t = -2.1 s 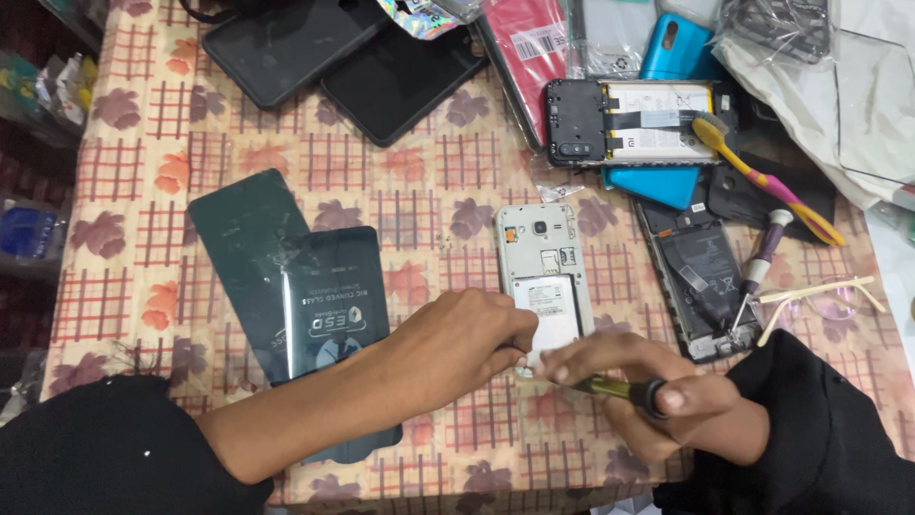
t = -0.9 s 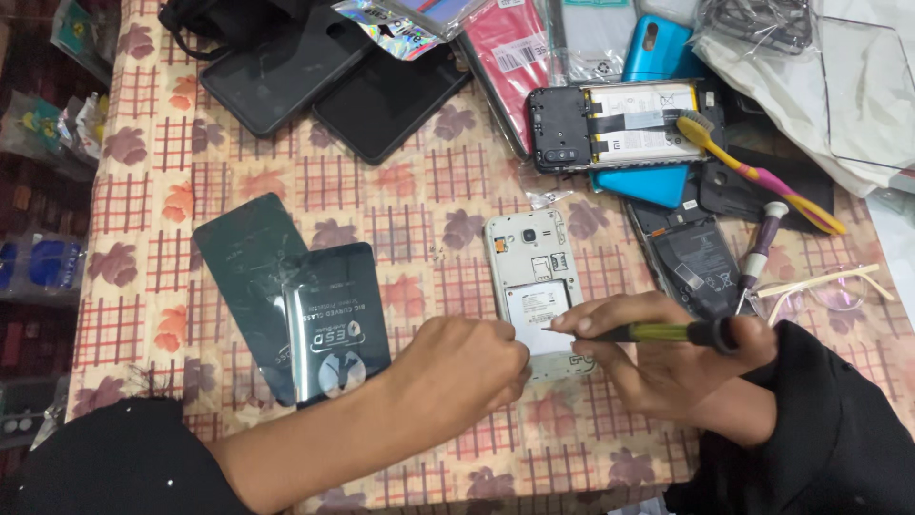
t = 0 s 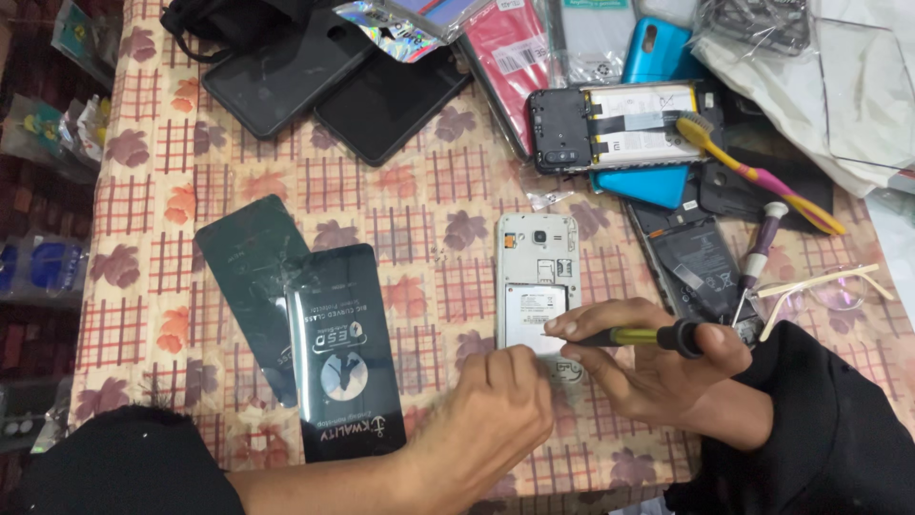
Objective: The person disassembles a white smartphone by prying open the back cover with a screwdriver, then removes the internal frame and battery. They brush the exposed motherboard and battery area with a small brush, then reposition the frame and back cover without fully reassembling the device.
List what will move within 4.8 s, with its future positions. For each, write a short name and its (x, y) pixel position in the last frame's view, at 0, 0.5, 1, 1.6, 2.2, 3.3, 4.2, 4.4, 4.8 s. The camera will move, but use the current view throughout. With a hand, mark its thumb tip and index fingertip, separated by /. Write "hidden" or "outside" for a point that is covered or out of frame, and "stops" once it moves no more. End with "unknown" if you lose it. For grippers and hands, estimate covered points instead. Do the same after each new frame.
green and black screwdriver: (626, 336) (624, 336) (614, 334) (628, 354) (619, 378) (620, 353) (637, 346) (640, 345) (649, 344)
left hand: (515, 403)/(496, 390) (510, 399)/(498, 385) (506, 388)/(500, 362) (508, 403)/(497, 379) (494, 361)/(486, 352) (498, 379)/(522, 354) (523, 397)/(519, 370) (530, 400)/(551, 359) (535, 397)/(535, 373)
right hand: (620, 356)/(590, 342) (571, 347)/(685, 331) (564, 353)/(668, 329) (631, 365)/(576, 345) (694, 387)/(587, 372) (576, 365)/(666, 356) (588, 354)/(684, 341) (586, 356)/(691, 342) (599, 357)/(701, 348)

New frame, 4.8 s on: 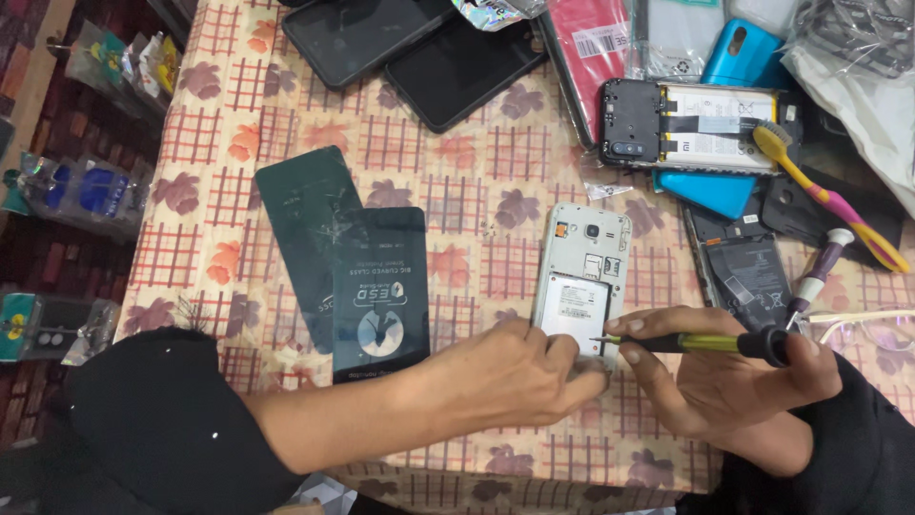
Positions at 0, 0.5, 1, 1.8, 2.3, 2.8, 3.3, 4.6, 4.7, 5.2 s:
green and black screwdriver: (695, 343) (685, 335) (651, 363) (708, 357) (735, 401) (807, 289) (747, 287) (695, 277) (697, 278) (696, 287)
left hand: (566, 382)/(569, 358) (540, 349)/(561, 327) (550, 343)/(545, 335) (553, 381)/(576, 317) (562, 387)/(593, 335) (551, 397)/(611, 340) (569, 394)/(583, 346) (525, 353)/(625, 297) (528, 350)/(627, 299) (574, 393)/(644, 357)
right hand: (635, 352)/(757, 351) (620, 346)/(763, 318) (736, 366)/(634, 363) (824, 360)/(668, 348) (865, 460)/(678, 382) (707, 318)/(858, 291) (658, 295)/(817, 281) (644, 289)/(755, 251) (646, 290)/(758, 251) (637, 294)/(746, 263)

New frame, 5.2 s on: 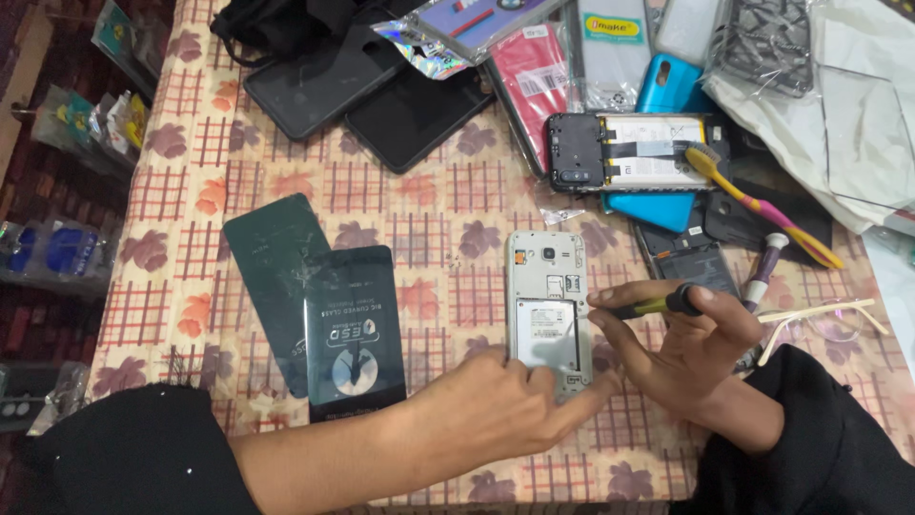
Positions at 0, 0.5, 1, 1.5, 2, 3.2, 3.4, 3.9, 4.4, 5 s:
green and black screwdriver: (643, 306) (643, 312) (644, 329) (640, 327) (636, 328) (641, 325) (643, 324) (626, 320) (628, 322) (620, 310)
left hand: (546, 416)/(607, 375) (549, 418)/(607, 376) (514, 386)/(565, 342) (518, 380)/(528, 370) (543, 409)/(536, 383) (533, 409)/(529, 383) (520, 400)/(527, 377) (547, 403)/(544, 376) (545, 407)/(537, 379) (521, 379)/(545, 352)
right hand: (596, 316)/(679, 281) (594, 320)/(682, 289) (593, 332)/(686, 318) (591, 326)/(676, 319) (588, 332)/(674, 316) (592, 328)/(688, 320) (590, 327)/(679, 313) (580, 329)/(663, 311) (580, 328)/(666, 314) (583, 323)/(657, 293)

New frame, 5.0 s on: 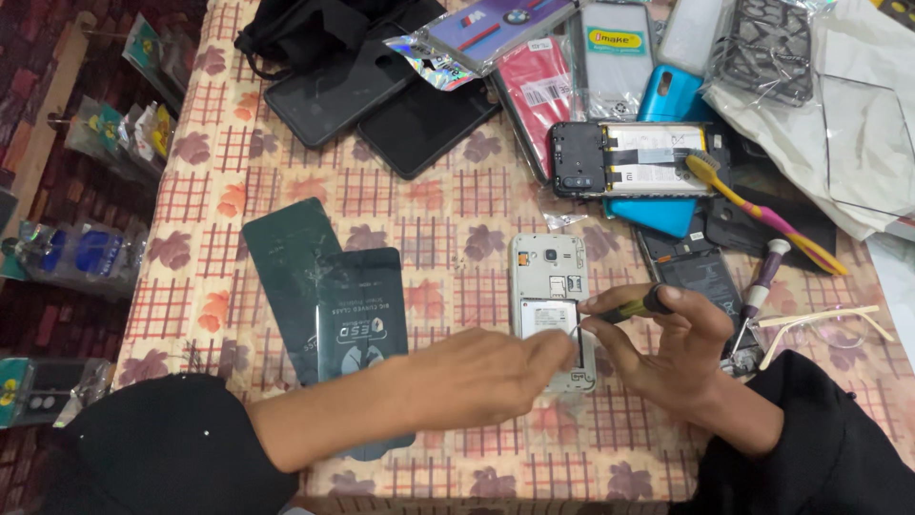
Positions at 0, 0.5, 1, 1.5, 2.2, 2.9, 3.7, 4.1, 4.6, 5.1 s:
green and black screwdriver: (625, 310) (630, 323) (628, 325) (621, 327) (619, 330) (616, 331) (618, 335) (623, 323) (626, 332) (631, 322)
left hand: (528, 377)/(551, 351) (526, 374)/(549, 356) (549, 397)/(593, 365) (554, 407)/(574, 381) (554, 410)/(568, 383) (544, 395)/(535, 378) (513, 378)/(527, 370) (531, 386)/(549, 366) (546, 401)/(551, 373) (570, 437)/(548, 378)
right hand: (589, 324)/(660, 293) (589, 333)/(664, 313) (587, 334)/(659, 316) (581, 336)/(649, 322) (578, 334)/(645, 317) (575, 334)/(642, 323) (576, 342)/(630, 324) (583, 334)/(653, 312) (589, 337)/(659, 323) (592, 331)/(663, 312)

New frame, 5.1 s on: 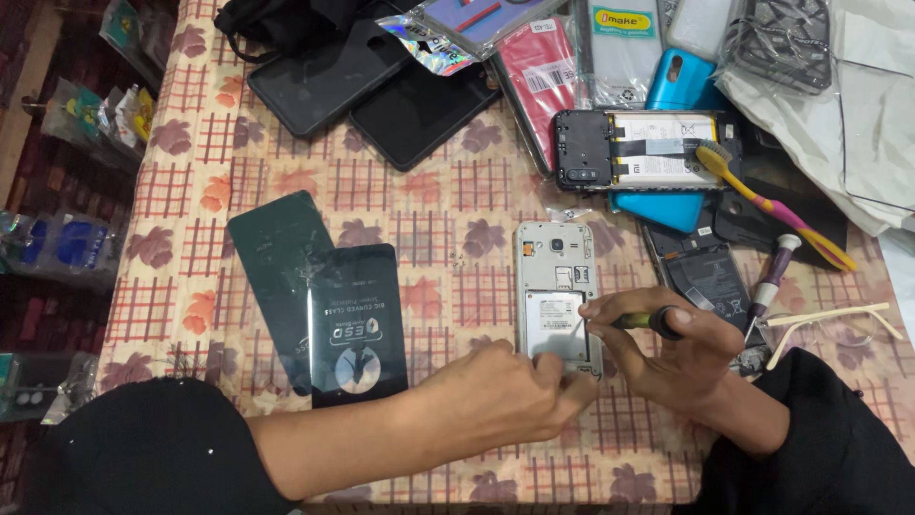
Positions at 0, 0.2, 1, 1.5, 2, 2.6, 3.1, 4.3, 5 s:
green and black screwdriver: (633, 320) (634, 319) (628, 325) (626, 328) (629, 326) (626, 330) (631, 319) (637, 315) (631, 388)
left hand: (569, 438)/(546, 378) (560, 410)/(551, 381) (559, 411)/(550, 382) (537, 375)/(544, 359) (517, 359)/(546, 339) (550, 384)/(545, 372) (518, 357)/(565, 327) (540, 382)/(553, 360) (513, 366)/(516, 354)
right hand: (592, 329)/(667, 312) (592, 328)/(668, 310) (586, 334)/(653, 313) (586, 337)/(652, 320) (590, 333)/(668, 312) (586, 337)/(653, 317) (591, 329)/(671, 304) (595, 323)/(673, 294) (594, 398)/(672, 352)

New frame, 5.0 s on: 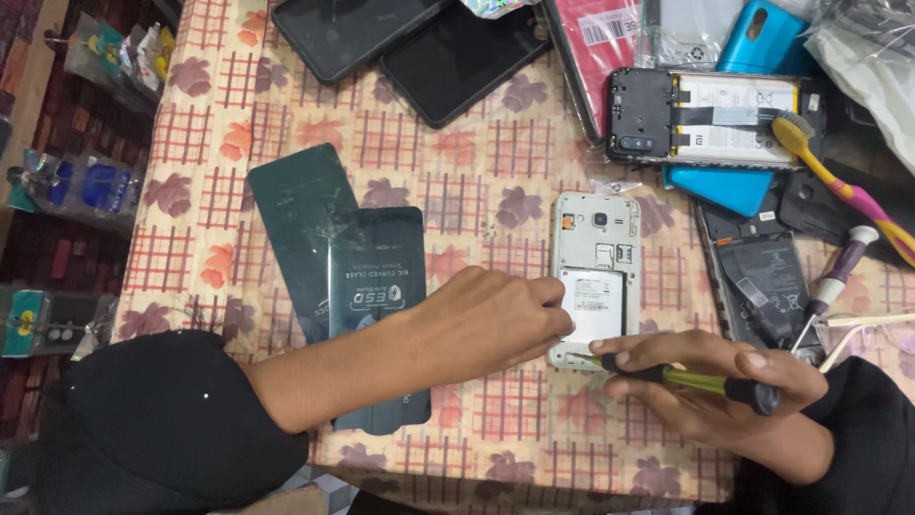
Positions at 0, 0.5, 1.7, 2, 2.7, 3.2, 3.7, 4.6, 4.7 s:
white smartphone: (595, 282) (595, 281) (599, 275) (600, 278) (593, 305) (591, 321) (602, 299) (605, 327) (600, 329)
green and black screwdriver: (678, 378) (679, 418) (649, 423) (680, 417) (614, 403) (666, 403) (632, 245) stops
left hand: (546, 342)/(549, 329) (541, 337)/(543, 330) (540, 337)/(541, 333) (534, 316)/(536, 312) (530, 241)/(511, 226) (570, 339)/(559, 308) (564, 314)/(565, 291) (572, 283)/(567, 244) (575, 284)/(565, 253)
right hand: (633, 383)/(734, 345) (608, 395)/(607, 377) (606, 391)/(595, 375) (621, 396)/(619, 374) (587, 412)/(589, 375) (612, 424)/(625, 379) (704, 261)/(682, 225) (634, 336)/(649, 245) (631, 347)/(650, 244)

